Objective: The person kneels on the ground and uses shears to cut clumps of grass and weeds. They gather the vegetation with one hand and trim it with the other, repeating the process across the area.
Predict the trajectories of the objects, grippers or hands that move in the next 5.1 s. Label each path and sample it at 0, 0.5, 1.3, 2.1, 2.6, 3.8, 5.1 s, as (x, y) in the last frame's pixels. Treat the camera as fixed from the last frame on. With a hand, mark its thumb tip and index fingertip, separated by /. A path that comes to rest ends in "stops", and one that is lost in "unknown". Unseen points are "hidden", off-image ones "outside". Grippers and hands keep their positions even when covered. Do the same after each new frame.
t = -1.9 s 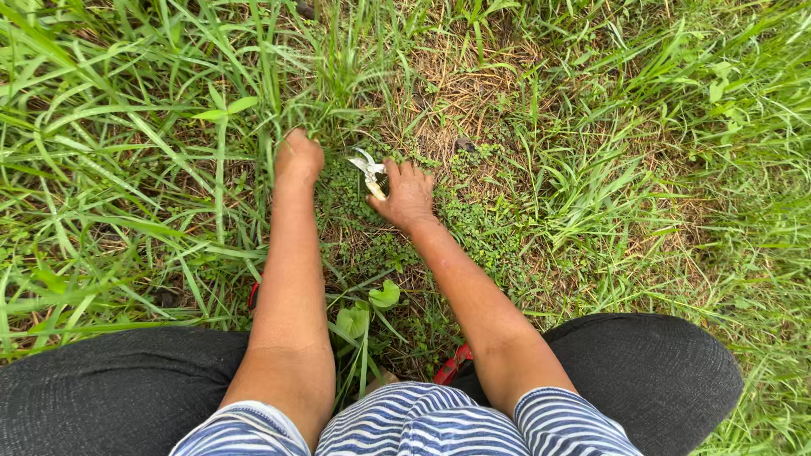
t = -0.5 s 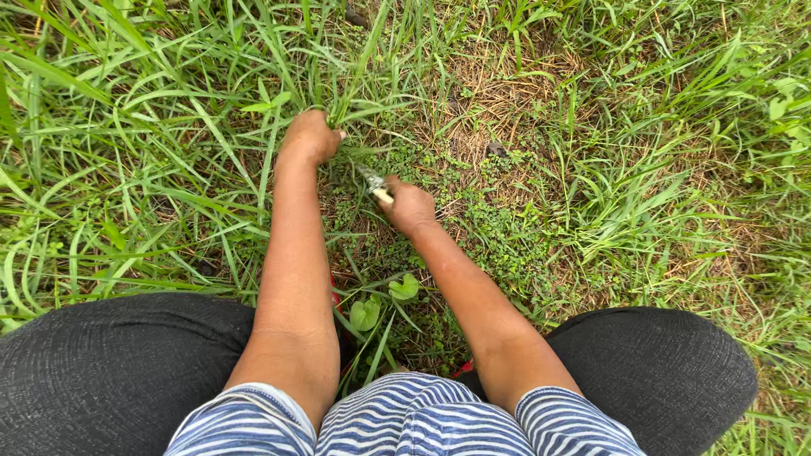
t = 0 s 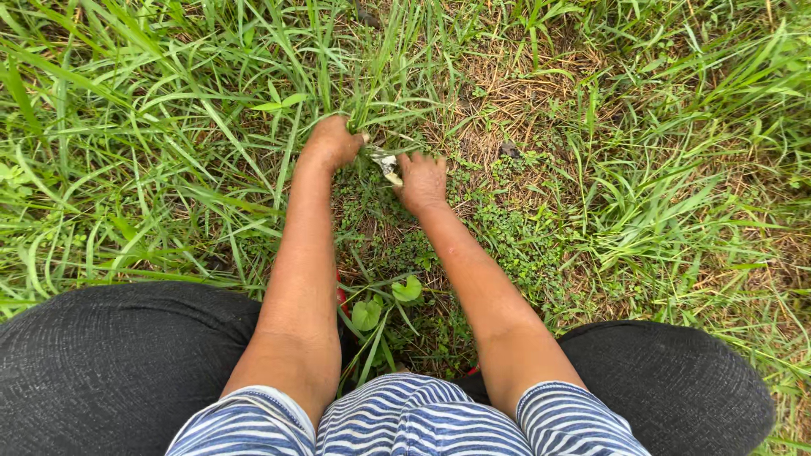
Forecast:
pruning shears with cream handles: (388, 165) (381, 183) (392, 161) (387, 160) (393, 156) (603, 90) (370, 194)
small bunch of grass blades: (364, 99) (355, 117) (360, 91) (382, 86) (383, 79) (510, 137) hidden
left hand: (365, 140)/(351, 129) (339, 178)/(334, 161) (358, 145)/(352, 132) (376, 139)/(370, 123) (362, 106)/(371, 108) (469, 128)/(464, 108) (350, 190)/(346, 173)
right hand: (392, 188)/(401, 155) (393, 207)/(390, 168) (389, 189)/(408, 155) (387, 184)/(403, 147) (391, 175)/(409, 143) (576, 121)/(581, 109) (393, 230)/(383, 175)

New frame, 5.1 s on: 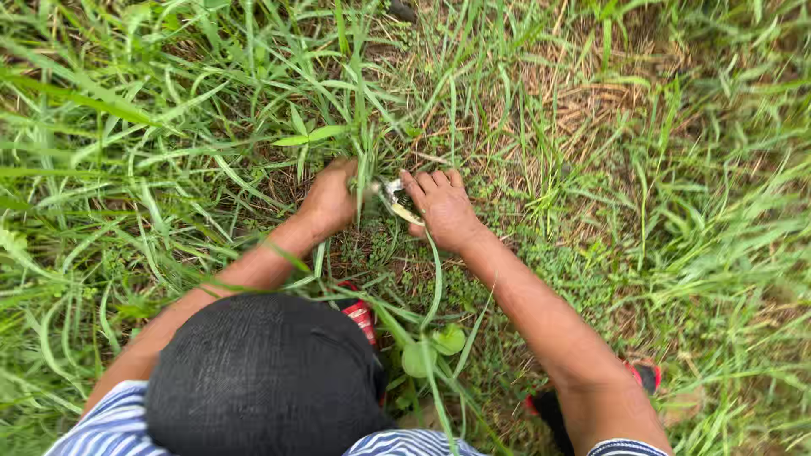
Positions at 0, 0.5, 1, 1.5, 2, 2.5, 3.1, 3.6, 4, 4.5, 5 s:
pruning shears with cream handles: (392, 194) (394, 205) (405, 198) (391, 195) (390, 209) (359, 208) (367, 172) (378, 189) (347, 176) (390, 167) (375, 161)
thick bunch of long grass: (364, 152) (354, 146) (371, 141) (362, 141) (315, 148) (347, 151) (345, 131) (312, 141) (306, 138) (322, 117) (270, 125)
left hand: (371, 189)/(366, 170) (363, 176)/(360, 159) (377, 167)/(371, 153) (376, 166)/(368, 165) (314, 177)/(308, 168) (347, 180)/(340, 168) (345, 161)/(337, 139) (325, 170)/(312, 165) (318, 166)/(307, 151) (335, 151)/(325, 136) (297, 145)/(282, 133)
right hand: (415, 231)/(406, 174) (410, 233)/(408, 194) (414, 239)/(427, 185) (404, 226)/(405, 182) (405, 245)/(409, 192) (369, 233)/(369, 193) (384, 205)/(383, 150) (397, 220)/(399, 175) (363, 209)/(365, 156) (395, 202)/(409, 156) (382, 198)/(396, 152)

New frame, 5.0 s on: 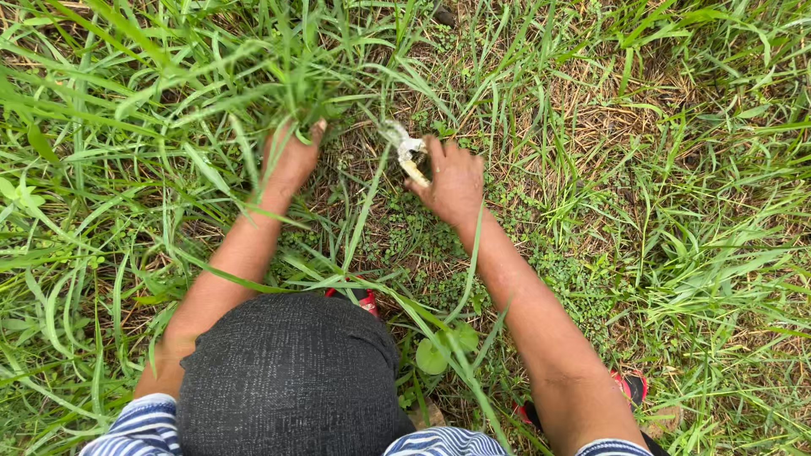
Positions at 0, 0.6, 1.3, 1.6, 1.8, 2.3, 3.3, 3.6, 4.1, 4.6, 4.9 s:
pruning shears with cream handles: (405, 149) (358, 150) (363, 133) (413, 130) (412, 111) (405, 110) (473, 148) (445, 136) (452, 123) (434, 131) (480, 127)
thick bunch of long grass: (300, 96) (322, 90) (345, 75) (340, 66) (357, 49) (378, 39) (414, 45) (451, 66) (400, 37) (429, 42) (436, 45)
left hand: (327, 122)/(312, 107) (340, 123)/(329, 108) (358, 106)/(353, 99) (356, 91)/(352, 82) (365, 74)/(365, 68) (386, 72)/(386, 58) (425, 91)/(413, 88) (441, 112)/(430, 90) (402, 80)/(401, 75) (429, 86)/(427, 67) (425, 49)/(439, 53)
right hand: (407, 188)/(428, 142) (369, 175)/(373, 128) (376, 160)/(386, 117) (409, 165)/(438, 123) (414, 154)/(435, 104) (413, 157)/(428, 96) (461, 181)/(500, 139) (443, 161)/(468, 121) (448, 157)/(481, 116) (442, 148)/(449, 126) (466, 168)/(504, 123)

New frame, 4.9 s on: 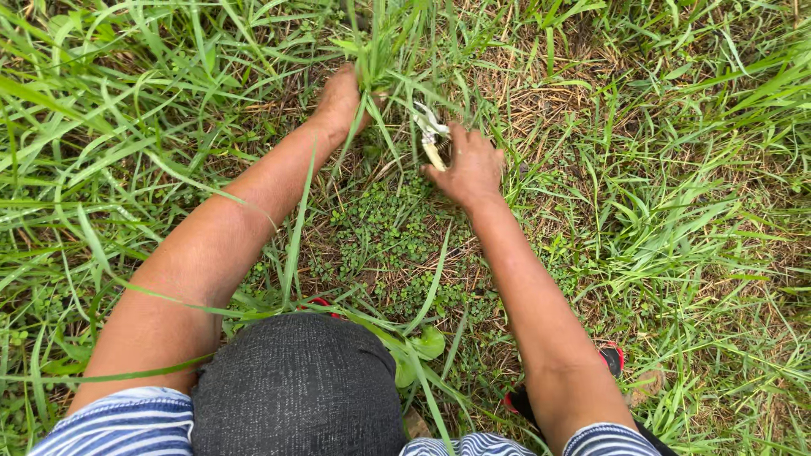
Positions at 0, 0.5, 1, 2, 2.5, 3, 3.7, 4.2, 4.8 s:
pruning shears with cream handles: (431, 132) (401, 133) (445, 134) (469, 90) (439, 104) (446, 60) (424, 114) (468, 142) (384, 159)
thick bunch of long grass: (376, 58) (406, 62) (394, 58) (458, 26) (450, 9) outside (434, 4) (415, 40) (399, 104)
left hand: (366, 63)/(381, 65) (391, 89)/(397, 87) (395, 103)/(396, 91) (408, 77)/(411, 27) (417, 19)/(438, 21) (412, 5)/(421, 7) (402, 56)/(401, 36) (352, 81)/(348, 76) (347, 147)/(331, 147)
right hand: (424, 173)/(453, 125) (401, 147)/(408, 125) (439, 169)/(464, 125) (469, 128)/(490, 68) (444, 121)/(451, 91) (447, 99)/(467, 54) (426, 138)/(433, 108) (459, 179)/(482, 121) (392, 188)/(392, 141)

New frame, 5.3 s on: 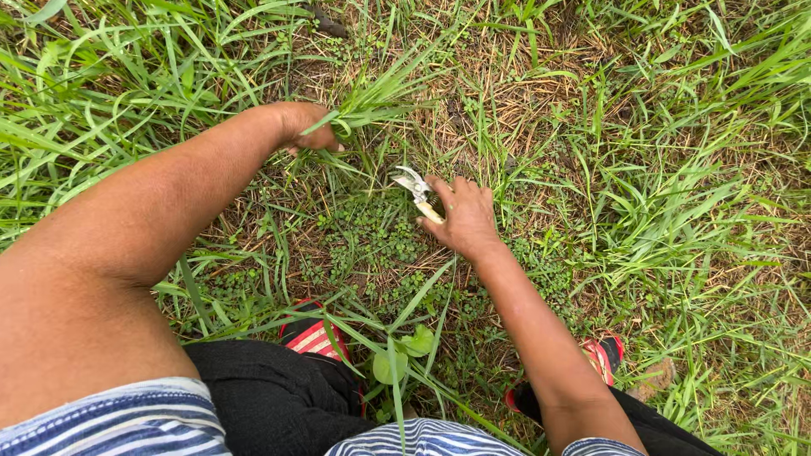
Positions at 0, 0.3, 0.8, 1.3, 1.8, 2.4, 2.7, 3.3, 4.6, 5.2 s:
pruning shears with cream handles: (419, 193) (364, 188) (472, 154) (468, 155) (374, 271) (377, 272) (365, 274) (438, 268) hidden (421, 288)
thick bunch of long grass: (367, 101) (369, 107) (393, 99) (430, 134) stops
weed bunch with heart-shaped leaves: (403, 355) (403, 355) (403, 355) (403, 355) (403, 355) (403, 355) (403, 355) (403, 355) (380, 300) (385, 265)
left hand: (342, 151)/(337, 142) (341, 152)/(334, 148) (423, 152)/(415, 131) (372, 235)/(361, 228) (352, 271)/(356, 252) (349, 241)/(348, 244) (351, 246)/(344, 248) (367, 278)/(372, 273) (410, 284)/(420, 269) (406, 266)/(396, 257)
right hand: (417, 222)/(425, 175) (365, 213)/(368, 169) (455, 185)/(489, 147) (473, 190)/(482, 144) (396, 291)/(372, 248) (401, 291)/(381, 257) (385, 295)/(370, 256) (461, 286)/(435, 253) (436, 302)/(430, 277) (432, 309)/(429, 275)

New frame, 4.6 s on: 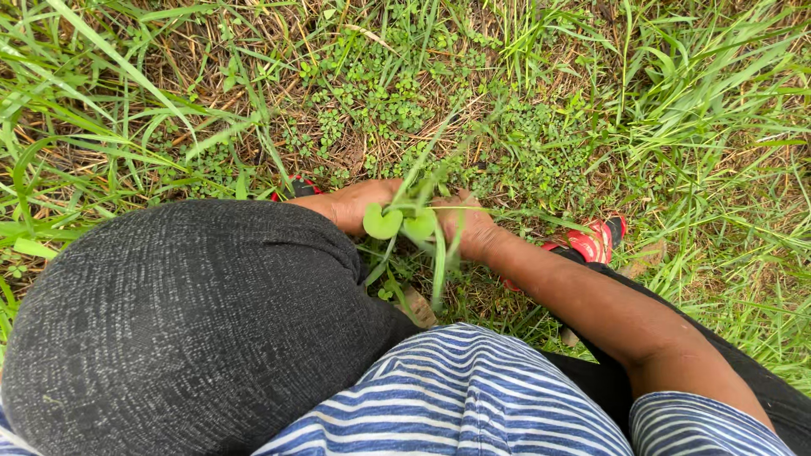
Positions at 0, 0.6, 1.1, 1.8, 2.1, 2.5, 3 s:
pruning shears with cream handles: hidden (416, 223) (425, 193) (472, 135) (559, 64) outside (235, 48)
weed bunch with heart-shaped leaves: (400, 222) (399, 184) (371, 63) (480, 13) stops
left hand: (408, 217)/(419, 201) (401, 197)/(390, 187) (414, 90)/(405, 74) (318, 135)/(309, 98) (301, 115)/(299, 103) (277, 106)/(275, 108) (191, 144)/(186, 145)
right hand: (429, 239)/(425, 212) (427, 246)/(425, 209) (433, 228)/(434, 174) (478, 194)/(479, 111) (565, 146)/(575, 24) (549, 72)/outside (289, 90)/(220, 19)

